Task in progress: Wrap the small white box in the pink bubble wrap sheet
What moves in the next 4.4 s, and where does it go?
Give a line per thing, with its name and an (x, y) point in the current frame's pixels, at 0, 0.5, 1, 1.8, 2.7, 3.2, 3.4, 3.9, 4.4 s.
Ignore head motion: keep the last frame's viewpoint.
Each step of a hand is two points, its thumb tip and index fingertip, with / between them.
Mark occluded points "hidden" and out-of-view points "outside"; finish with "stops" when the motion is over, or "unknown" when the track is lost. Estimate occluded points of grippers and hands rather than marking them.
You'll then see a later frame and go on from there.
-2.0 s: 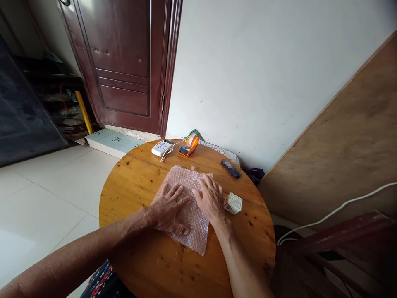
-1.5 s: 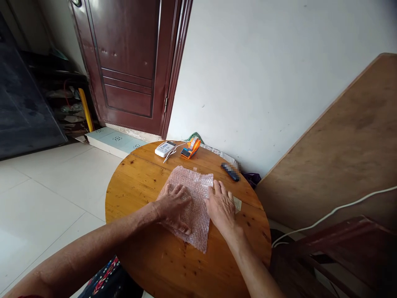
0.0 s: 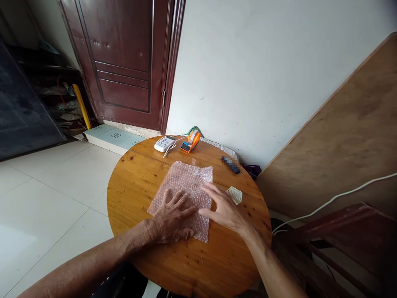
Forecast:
pink bubble wrap sheet: (186, 197) (187, 197) (183, 199) (185, 201) (184, 201) (194, 186) (191, 185) (190, 190) (190, 192)
small white box: (234, 195) (227, 186) (190, 189) (188, 191) (188, 192) hidden hidden hidden hidden
left hand: (196, 236)/(199, 208) (196, 236)/(198, 208) (194, 233)/(195, 209) (178, 211)/(178, 199) (168, 218)/(170, 222) (181, 179)/(183, 181) (183, 180)/(184, 178) (184, 188)/(186, 189) (182, 189)/(185, 191)
right hand: (202, 207)/(200, 186) (223, 192)/(224, 181) (189, 191)/(191, 185) (188, 198)/(189, 186) (187, 198)/(189, 185) (213, 185)/(199, 178) (195, 190)/(196, 189) (195, 193)/(196, 197) (195, 193)/(198, 197)

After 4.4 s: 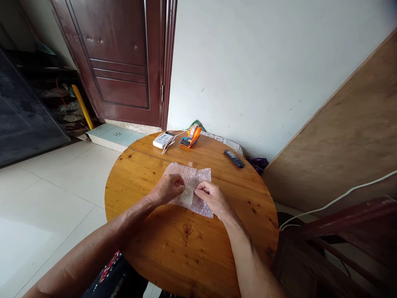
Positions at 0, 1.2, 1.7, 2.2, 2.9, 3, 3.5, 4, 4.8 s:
pink bubble wrap sheet: (189, 190) (179, 184) (186, 184) (190, 184) (195, 188) (194, 188) (191, 185) (186, 185) (187, 187)
left hand: (181, 187)/(183, 189) (166, 188)/(160, 186) (180, 188)/(174, 189) (182, 195)/(187, 196) (184, 197)/(189, 195) (184, 198)/(188, 196) (189, 199)/(191, 197) (186, 199)/(189, 181) (188, 201)/(191, 185)
right hand: (195, 190)/(198, 194) (192, 192)/(181, 195) (190, 192)/(184, 197) (189, 193)/(184, 183) (199, 195)/(209, 182) (198, 195)/(204, 182) (191, 188)/(194, 182) (190, 197)/(190, 181) (193, 178)/(195, 178)

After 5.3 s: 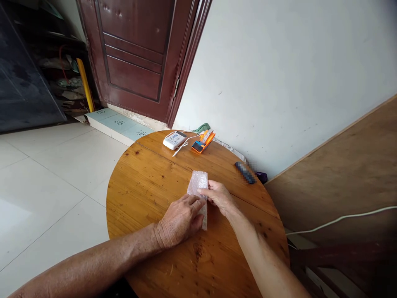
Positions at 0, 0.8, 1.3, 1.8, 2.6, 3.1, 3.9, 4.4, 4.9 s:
pink bubble wrap sheet: (198, 197) (201, 209) (196, 218) (195, 215) (198, 213) (198, 209) (198, 208) stops
small white box: hidden hidden hidden (195, 217) (198, 213) (198, 209) (198, 208) (198, 205) hidden
left hand: (198, 215)/(207, 204) (193, 209)/(196, 187) (185, 227)/(193, 212) (194, 202)/(189, 208) (204, 205)/(199, 185) (197, 199)/(197, 184) (196, 214)/(199, 201) (199, 212)/(199, 200) (197, 211)/(197, 197)
right hand: (198, 189)/(201, 189) (206, 209)/(203, 209) (199, 230)/(196, 217) (204, 207)/(203, 215) (203, 192)/(200, 195) (204, 194)/(202, 197) (203, 193)/(199, 197) (202, 196)/(197, 197) (202, 203)/(197, 203)

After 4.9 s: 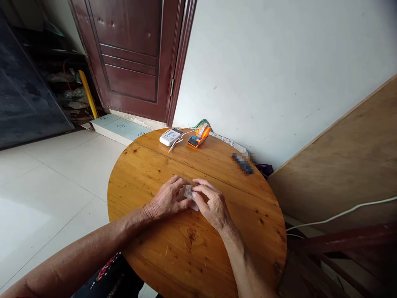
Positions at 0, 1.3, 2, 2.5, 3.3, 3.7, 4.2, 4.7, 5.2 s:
left hand: (191, 199)/(191, 187) (191, 201)/(191, 190) (191, 201)/(189, 189) (187, 198)/(190, 192) (187, 192)/(189, 190) (187, 194)/(189, 191) (185, 192)/(188, 191) (187, 194)/(189, 192) (188, 195)/(190, 192)
right hand: (196, 191)/(191, 192) (196, 197)/(190, 199) (197, 197)/(192, 201) (203, 194)/(196, 189) (196, 197)/(192, 194) (204, 192)/(197, 190) (203, 192)/(197, 191) (203, 183)/(201, 178) (195, 176)/(197, 167)

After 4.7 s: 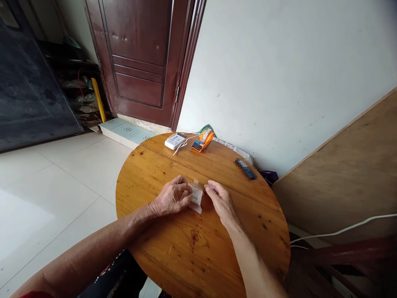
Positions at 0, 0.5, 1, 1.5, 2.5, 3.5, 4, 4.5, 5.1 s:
pink bubble wrap sheet: (195, 197) (195, 197) (195, 200) (195, 200) (193, 197) (193, 204) (191, 205) (189, 198) (193, 196)
left hand: (191, 196)/(193, 194) (191, 197)/(194, 194) (191, 198)/(191, 193) (192, 198)/(195, 193) (184, 189)/(186, 183) (195, 193)/(196, 181) (194, 191)/(194, 191) (190, 189)/(192, 182) (192, 187)/(189, 178)
right hand: (206, 186)/(205, 181) (199, 179)/(200, 170) (200, 191)/(195, 193) (203, 190)/(197, 194) (204, 194)/(197, 181) (213, 175)/(209, 175) (226, 172)/(224, 173) (208, 187)/(207, 195) (204, 191)/(209, 202)

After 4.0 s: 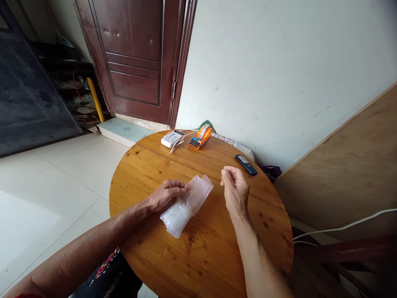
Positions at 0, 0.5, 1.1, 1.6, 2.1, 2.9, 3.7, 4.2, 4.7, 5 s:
pink bubble wrap sheet: (187, 205) (186, 198) (190, 195) (194, 192) (193, 189) (186, 208) (189, 200) (186, 199) (182, 200) (187, 198)
small white box: hidden hidden hidden hidden hidden (192, 199) (208, 197) (242, 203) stops
left hand: (190, 191)/(190, 191) (186, 188)/(189, 181) (188, 186)/(186, 177) (173, 182)/(173, 184) (172, 180)/(177, 170) (178, 186)/(178, 187) (189, 221)/(196, 189) (187, 233)/(197, 199) (186, 231)/(195, 197) (185, 232)/(199, 202)
right hand: (224, 169)/(223, 170) (206, 186)/(205, 194) (202, 190)/(207, 201) (209, 186)/(214, 198) (211, 183)/(207, 182) (184, 245)/(185, 252) (205, 202)/(209, 187) (239, 199)/(248, 188) (178, 186)/(170, 188) (202, 207)/(199, 196)

